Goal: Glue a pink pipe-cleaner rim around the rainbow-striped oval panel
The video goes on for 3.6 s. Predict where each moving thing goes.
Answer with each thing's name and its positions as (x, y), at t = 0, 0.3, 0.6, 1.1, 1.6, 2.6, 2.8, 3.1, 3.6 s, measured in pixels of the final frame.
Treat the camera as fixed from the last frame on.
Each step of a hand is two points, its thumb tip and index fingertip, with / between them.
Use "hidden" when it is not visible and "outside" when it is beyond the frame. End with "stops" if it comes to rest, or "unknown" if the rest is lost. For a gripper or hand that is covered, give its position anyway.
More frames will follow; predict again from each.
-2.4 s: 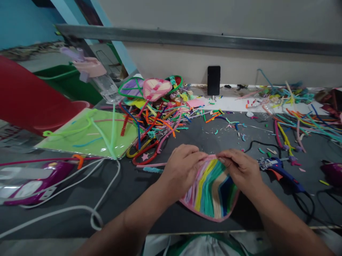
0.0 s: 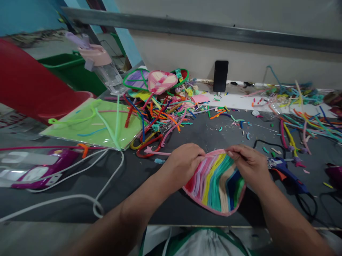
rainbow-striped oval panel with pink pipe-cleaner rim: (215, 182) (214, 186) (213, 187) (213, 190) (210, 179) (215, 181) (218, 173) (221, 172) (224, 168)
left hand: (203, 157)/(205, 158) (209, 162)/(213, 151) (209, 162)/(214, 156) (211, 163)/(213, 153) (205, 154)/(206, 144) (193, 144)/(195, 136) (189, 144)/(191, 136) (206, 131)/(207, 129) (210, 144)/(212, 141)
right hand: (229, 153)/(225, 152) (227, 154)/(221, 154) (225, 156)/(220, 155) (222, 158)/(217, 158) (225, 154)/(221, 144) (227, 151)/(227, 140) (233, 146)/(233, 137) (237, 147)/(234, 138) (239, 145)/(231, 140)

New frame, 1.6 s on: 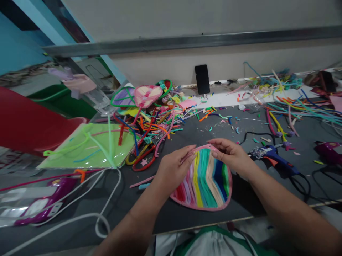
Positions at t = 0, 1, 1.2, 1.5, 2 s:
rainbow-striped oval panel with pink pipe-cleaner rim: (202, 178) (207, 180) (210, 172) (212, 170) (215, 166)
left hand: (194, 156)/(195, 147) (179, 150)/(180, 141) (173, 150)/(175, 142) (189, 135)/(192, 132) (198, 145)/(200, 142)
right hand: (212, 153)/(208, 143) (213, 149)/(214, 139) (219, 144)/(219, 135) (221, 144)/(219, 135) (223, 141)/(217, 138)

